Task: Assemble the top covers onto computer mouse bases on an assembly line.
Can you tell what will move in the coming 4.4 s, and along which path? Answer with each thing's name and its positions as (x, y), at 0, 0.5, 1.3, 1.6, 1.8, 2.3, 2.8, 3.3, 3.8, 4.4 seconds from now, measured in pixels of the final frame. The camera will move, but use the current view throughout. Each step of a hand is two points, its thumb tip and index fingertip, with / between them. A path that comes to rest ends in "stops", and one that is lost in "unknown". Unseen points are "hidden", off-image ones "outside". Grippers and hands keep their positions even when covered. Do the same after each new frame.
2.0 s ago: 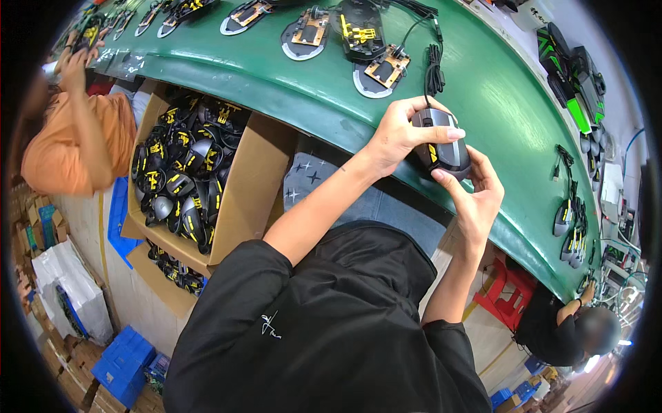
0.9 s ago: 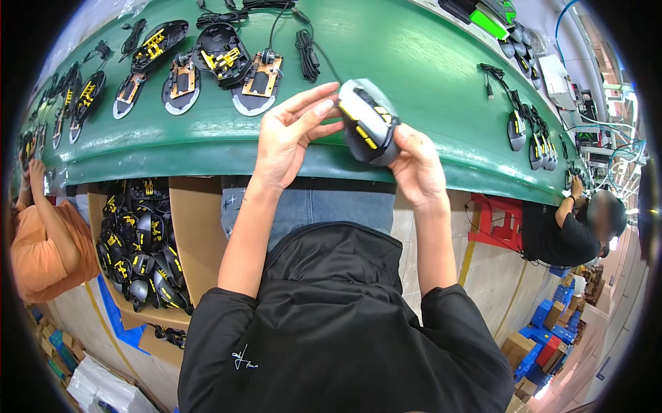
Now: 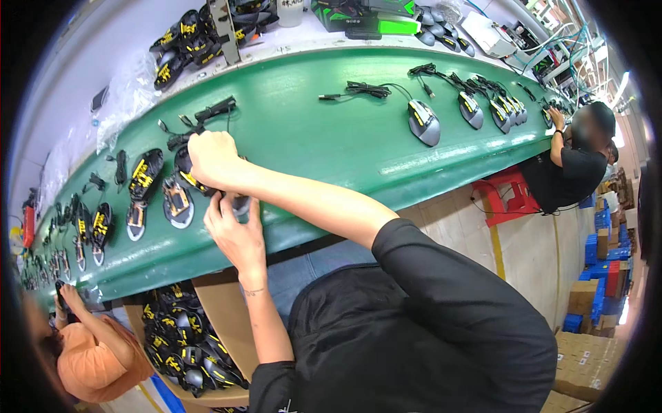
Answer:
wired mouse base with circuit board: (239, 202) (243, 179) (269, 201) (268, 203) (276, 200) (252, 189) (262, 207) (259, 208) (259, 204) (245, 215)
black and yellow mouse top cover: (192, 167) (337, 130) (362, 145) (362, 145) (362, 145) (365, 142) (369, 139) (345, 162) (295, 179) (235, 209)
left hand: (254, 201)/(229, 192) (252, 172)/(215, 173) (244, 181)/(264, 164) (242, 184)/(257, 163) (254, 182)/(265, 163) (265, 183)/(252, 168) (260, 192)/(249, 167) (253, 193)/(246, 170) (258, 188)/(248, 168) (213, 201)/(230, 168)
right hand: (198, 163)/(202, 154) (341, 128)/(348, 107) (291, 178)/(292, 180) (285, 176)/(289, 167) (288, 173)/(299, 155) (280, 216)/(266, 207) (362, 157)/(378, 125) (349, 128)/(348, 120) (293, 182)/(293, 148) (243, 214)/(239, 167)

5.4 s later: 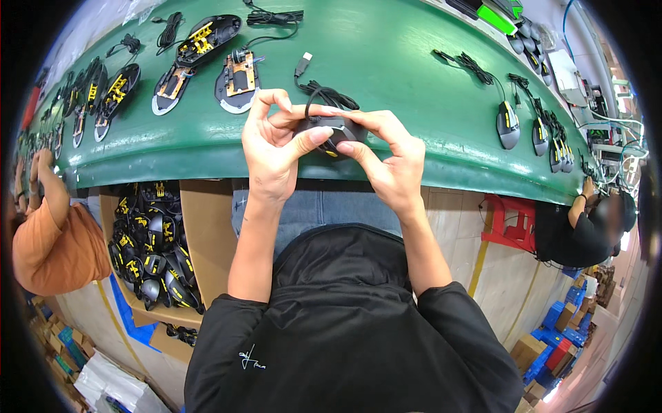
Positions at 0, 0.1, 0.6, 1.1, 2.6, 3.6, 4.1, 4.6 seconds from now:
wired mouse base with circuit board: (329, 138) (332, 137) (384, 104) (477, 120) hidden hidden hidden hidden
black and yellow mouse top cover: (331, 134) (335, 133) (384, 96) (476, 116) (484, 119) stops
wired mouse base with circuit board: (238, 82) (238, 82) (238, 82) (253, 76) (297, 134) (273, 116) (283, 119) (278, 123)
black and yellow mouse top cover: (208, 39) (208, 39) (208, 39) (208, 39) (208, 39) (208, 39) (209, 44) (330, 9)
left hand: (326, 133)/(288, 105) (329, 129)/(294, 101) (318, 92)/(300, 77) (259, 66)/(222, 69) (275, 86)/(316, 106) (288, 98)/(286, 91) (300, 102)/(288, 91) (290, 103)/(288, 91)
right hand: (340, 146)/(349, 115) (338, 145)/(348, 114) (394, 122)/(406, 97) (487, 112)/(500, 107) (301, 84)/(303, 82) (297, 146)/(283, 127) (229, 44)/(203, 18) outside

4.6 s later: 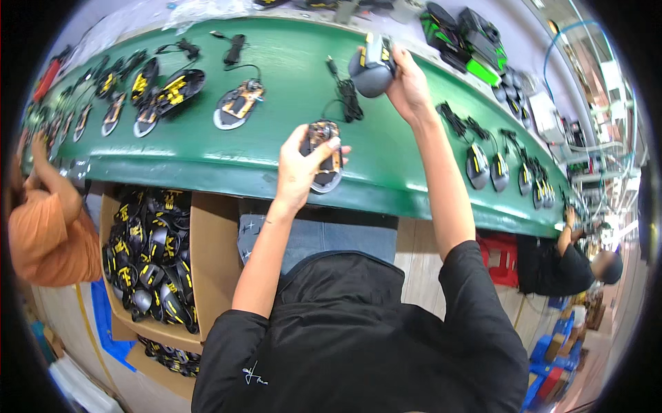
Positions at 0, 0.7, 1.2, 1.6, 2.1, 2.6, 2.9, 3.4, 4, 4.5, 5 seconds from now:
wired mouse base with circuit board: (324, 156) (322, 150) (321, 149) (340, 171) (440, 160) hidden hidden hidden hidden hidden hidden
black and yellow mouse top cover: (372, 67) (380, 138) (324, 136) (339, 168) (439, 156) (454, 156) (454, 154) (461, 158) stops
wired mouse base with circuit board: (238, 104) (238, 104) (238, 104) (238, 104) (238, 104) (238, 104) (236, 106) (282, 123) (290, 159) (303, 161) (292, 156)
left hand: (337, 141)/(334, 131) (323, 136)/(323, 121) (327, 127)/(323, 119) (322, 152)/(326, 138) (347, 155)/(349, 144) (320, 150)/(326, 143) (234, 119)/(217, 100) (291, 136)/(266, 127) (276, 130)/(287, 119) (304, 146)/(308, 126) (283, 129)/(301, 118)
right hand: (394, 46)/(381, 42) (367, 138)/(378, 113) (313, 166)/(329, 117) (342, 194)/(360, 160) (444, 159)/(449, 158) (442, 169)/(469, 157) (443, 166)/(472, 158) (337, 147)/(346, 133) (305, 145)/(304, 138) (334, 124)/(329, 120) (316, 142)/(334, 124)

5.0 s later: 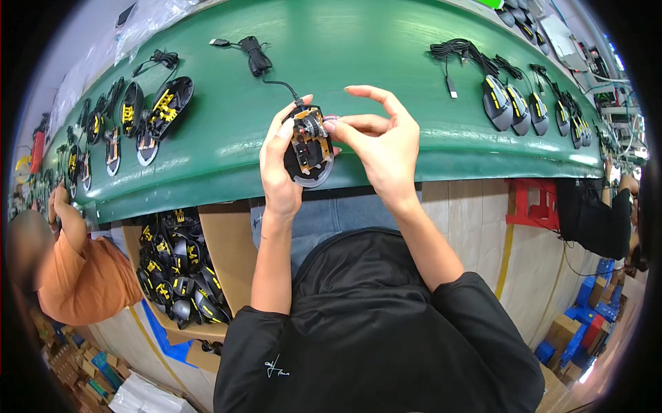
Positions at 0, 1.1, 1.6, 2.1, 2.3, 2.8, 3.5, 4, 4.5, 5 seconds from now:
wired mouse base with circuit board: (309, 146) (306, 154) (306, 153) (293, 148) (288, 148) (284, 150) (293, 149) (277, 143) (267, 153) (286, 162)
black and yellow mouse top cover: (169, 105) (169, 105) (169, 105) (169, 105) (169, 105) (169, 105) (264, 44) (366, 96) (266, 142) (279, 155)
left hand: (289, 121)/(308, 98) (273, 118)/(313, 118) (269, 120)/(306, 117) (252, 120)/(289, 113) (251, 122)/(282, 111) (287, 124)/(273, 109) (285, 131)/(273, 108) (273, 127)/(269, 109) (235, 134)/(256, 110) (262, 144)/(263, 121)
right hand: (332, 123)/(348, 95) (299, 113)/(291, 92) (290, 111)/(299, 97) (305, 126)/(313, 111) (295, 140)/(302, 133) (313, 149)/(295, 140) (271, 26)/(268, 14) (359, 99)/(365, 64) (265, 151)/(254, 106) (286, 159)/(290, 108)

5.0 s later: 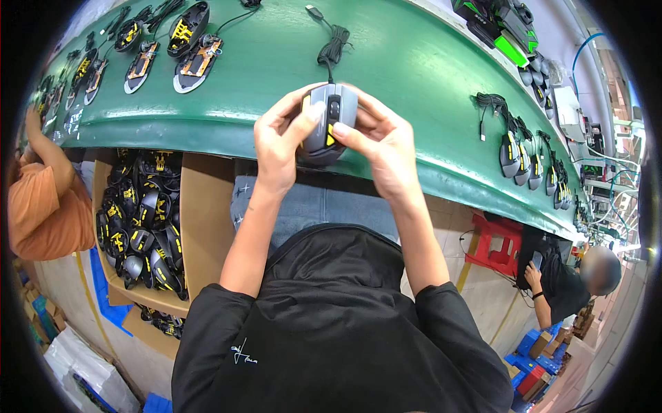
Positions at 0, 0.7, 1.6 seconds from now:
wired mouse base with circuit board: (325, 134) (334, 132) (298, 124)
black and yellow mouse top cover: (328, 124) (336, 129) (307, 123)
left hand: (317, 106)/(320, 87) (342, 130)/(334, 109) (283, 116)/(282, 99)
right hand: (334, 131)/(347, 86) (356, 128)/(356, 99) (313, 143)/(320, 112)

